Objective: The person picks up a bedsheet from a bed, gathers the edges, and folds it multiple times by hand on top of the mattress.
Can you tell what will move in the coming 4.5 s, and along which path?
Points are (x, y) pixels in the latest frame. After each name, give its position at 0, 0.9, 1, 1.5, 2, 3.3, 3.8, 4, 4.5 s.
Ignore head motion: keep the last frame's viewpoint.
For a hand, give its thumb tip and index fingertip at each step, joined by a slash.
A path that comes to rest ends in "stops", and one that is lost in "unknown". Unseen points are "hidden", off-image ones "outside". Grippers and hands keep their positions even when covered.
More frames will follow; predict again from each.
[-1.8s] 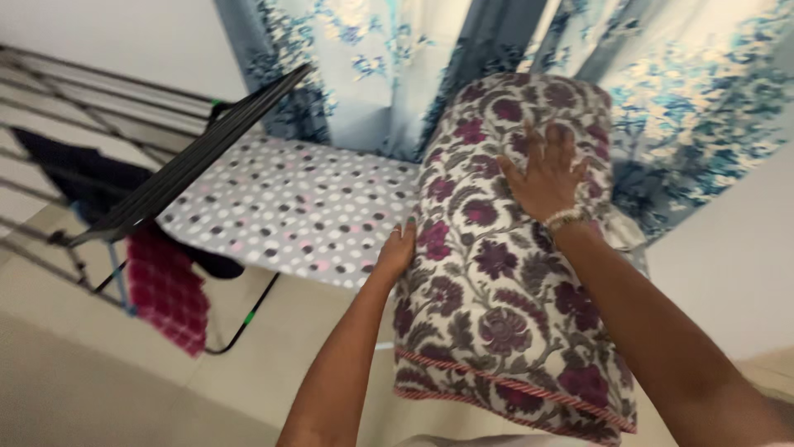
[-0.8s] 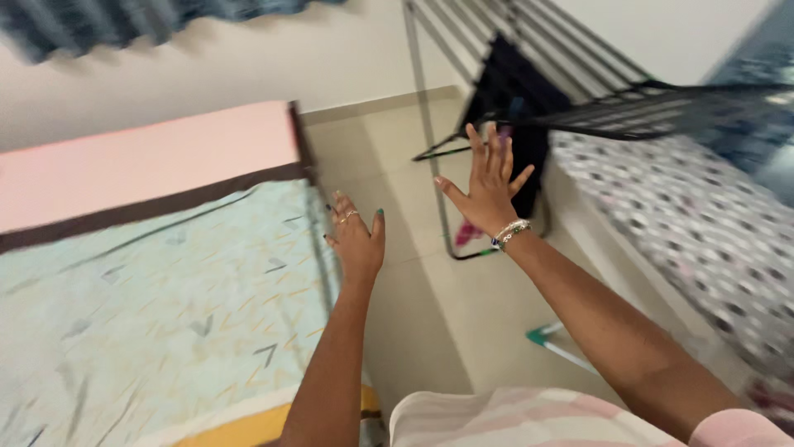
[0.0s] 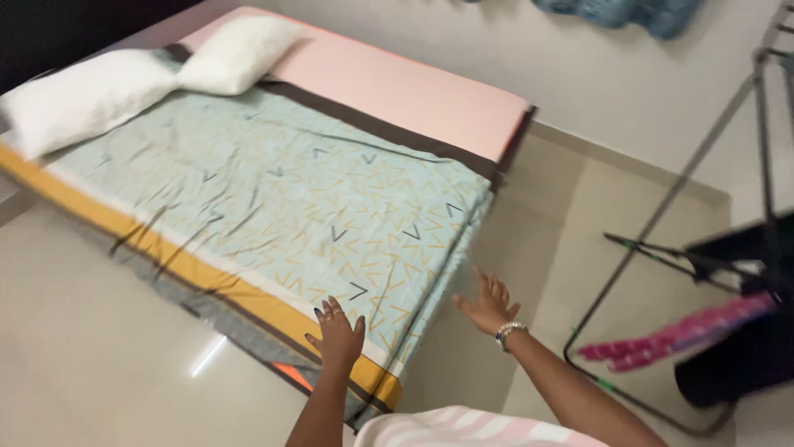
patterned mint, yellow and brown bedsheet: (279, 223) (279, 223) (279, 223) (279, 223) (279, 223) (315, 285) (328, 291) (317, 278) (244, 225)
left hand: (362, 320)/(330, 299) (252, 396)/(217, 371) (240, 413)/(206, 388) (251, 407)/(230, 379) (303, 399)/(297, 370) (329, 396)/(313, 381) (328, 408)/(315, 401) (317, 414)/(305, 412) (303, 377)/(313, 404)
right hand: (454, 301)/(480, 269) (360, 349)/(368, 314) (354, 364)/(364, 333) (353, 392)/(359, 376) (371, 401)/(377, 404) (340, 381)/(349, 376) (354, 385)/(358, 389) (361, 394)/(368, 394) (337, 393)/(344, 393)

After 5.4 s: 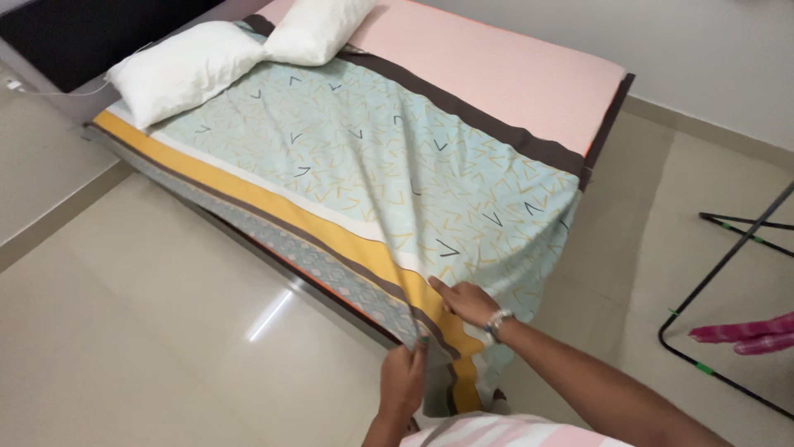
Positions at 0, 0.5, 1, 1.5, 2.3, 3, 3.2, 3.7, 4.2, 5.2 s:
patterned mint, yellow and brown bedsheet: (360, 180) (347, 195) (324, 165) (351, 152) (475, 148) (475, 148) (475, 148) (483, 155) (490, 114) (484, 83)
left hand: (424, 334)/(415, 368) (377, 348)/(373, 375) (369, 291)/(364, 310) (444, 264)/(439, 285) (523, 180)/(511, 176) (551, 168)/(538, 167) (552, 167)/(540, 169) (562, 158)/(552, 161) (568, 145)/(566, 154) (544, 105)/(543, 113)
right hand: (430, 282)/(452, 314) (392, 315)/(408, 332) (372, 283)/(385, 296) (485, 250)/(488, 267) (591, 169)/(588, 175) (585, 168)/(583, 171) (575, 173)/(573, 175) (548, 181)/(547, 183) (541, 155)/(541, 159) (529, 100)/(530, 102)

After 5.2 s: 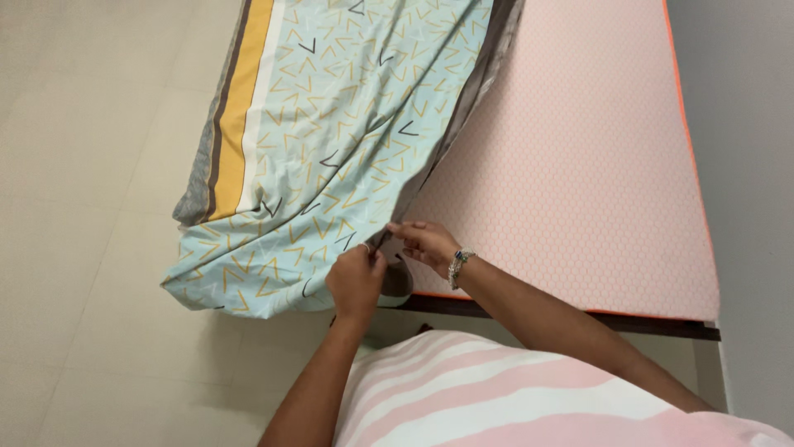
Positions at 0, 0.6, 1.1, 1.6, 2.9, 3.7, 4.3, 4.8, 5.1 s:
patterned mint, yellow and brown bedsheet: (329, 143) (327, 129) (338, 144) (329, 149) (380, 145) (400, 168) (377, 199) (376, 199) (372, 206)
left hand: (381, 252)/(371, 259) (357, 256)/(353, 257) (271, 227)/(267, 223) (399, 222)/(407, 212) (313, 277)/(340, 290) (296, 321)/(319, 321) (267, 334)/(289, 337) (277, 336)/(294, 338) (288, 332)/(304, 335)
right hand: (391, 227)/(402, 231) (406, 258)/(419, 267) (489, 290)/(501, 293) (387, 298)/(383, 271) (715, 192)/(729, 183) (385, 295)/(392, 294) (314, 264)/(327, 268) (331, 254)/(334, 251) (324, 265)/(311, 247)

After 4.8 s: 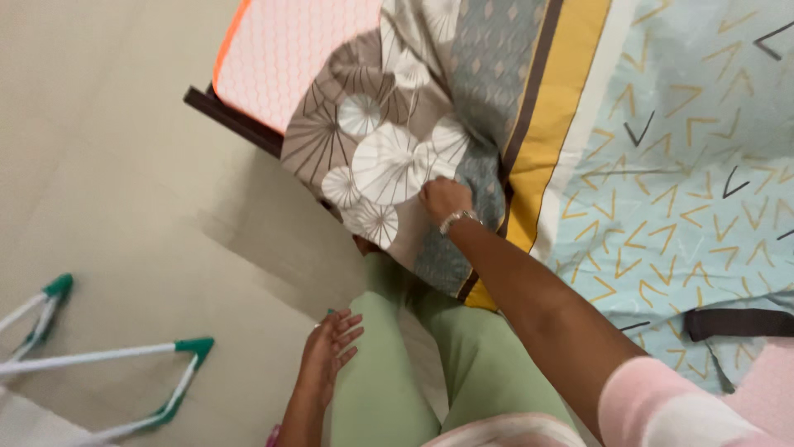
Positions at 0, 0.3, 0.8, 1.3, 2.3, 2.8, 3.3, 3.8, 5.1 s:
patterned mint, yellow and brown bedsheet: (571, 174) (571, 192) (605, 222) (782, 237) outside outside outside outside outside
left hand: (334, 314)/(351, 314) (352, 317)/(368, 319) (349, 247)/(354, 250) (421, 219)/(413, 236) (632, 311)/(612, 323) (653, 406)/(650, 413) outside outside outside
right hand: (425, 192)/(431, 189) (417, 212)/(409, 178) (417, 206)/(422, 202) (593, 320)/(571, 317) outside unknown

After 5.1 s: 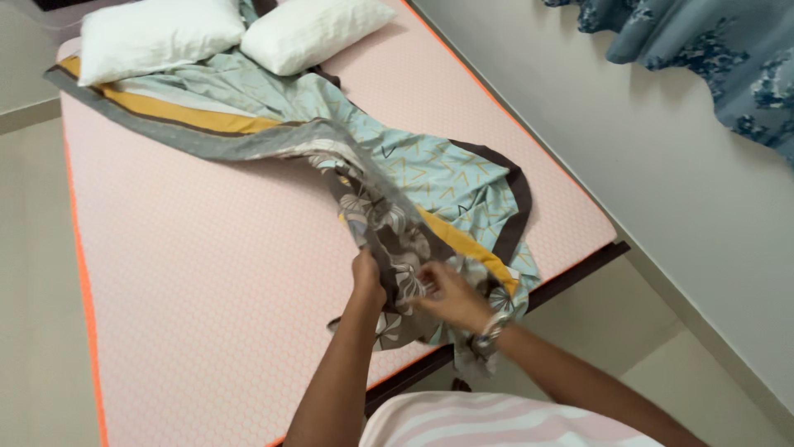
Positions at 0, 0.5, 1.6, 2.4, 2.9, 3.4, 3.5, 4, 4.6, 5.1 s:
patterned mint, yellow and brown bedsheet: (378, 186) (370, 177) (381, 210) (358, 200) (368, 202) (369, 210) (370, 210) (364, 205) stops
left hand: (365, 243)/(381, 244) (391, 247)/(408, 254) (279, 126)/(292, 124) (437, 299)/(439, 246) (434, 274)/(413, 275) (321, 271)/(307, 256) (302, 279)/(284, 269) (436, 279)/(433, 267) (441, 270)/(444, 266) (435, 304)/(423, 292)
right hand: (408, 301)/(421, 274) (429, 273)/(420, 262) (468, 256)/(485, 218) (470, 236)/(465, 268) (436, 304)/(444, 268) (526, 228)/(515, 225) (520, 238)/(515, 224) (491, 244)/(476, 246) (468, 254)/(454, 261) (500, 218)/(491, 230)

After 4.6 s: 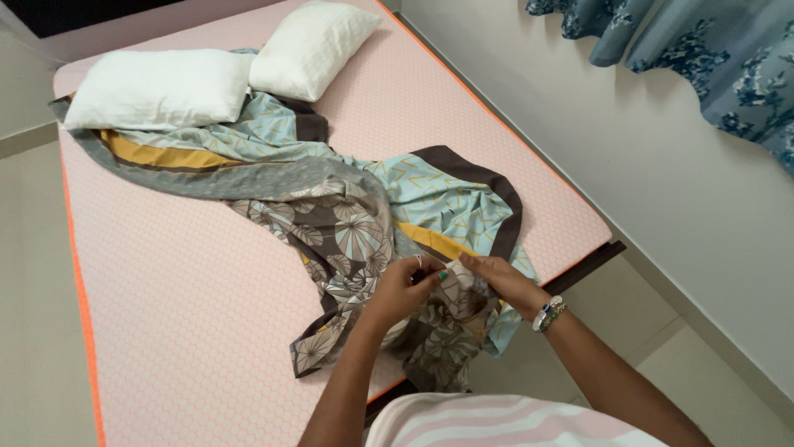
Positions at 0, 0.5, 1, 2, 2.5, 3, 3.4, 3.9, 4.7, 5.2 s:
patterned mint, yellow and brown bedsheet: (360, 217) (360, 216) (369, 223) (365, 218) (373, 212) (363, 207) (361, 209) (375, 218) (341, 211) (344, 214)
left hand: (440, 276)/(443, 273) (436, 310)/(424, 299) (398, 286)/(395, 282) (364, 267)/(359, 260) (411, 245)/(408, 243) (420, 259)/(416, 252) (398, 247)/(394, 248) (372, 232)/(368, 228) (378, 267)/(385, 257) (384, 295)/(391, 276)
right hand: (466, 260)/(454, 266) (495, 222)/(487, 235) (584, 189)/(576, 194) (535, 255)/(528, 259) (506, 235)/(508, 223) (435, 267)/(440, 260) (459, 285)/(458, 279) (549, 270)/(543, 265) (426, 278)/(415, 238) (410, 311)/(417, 308)

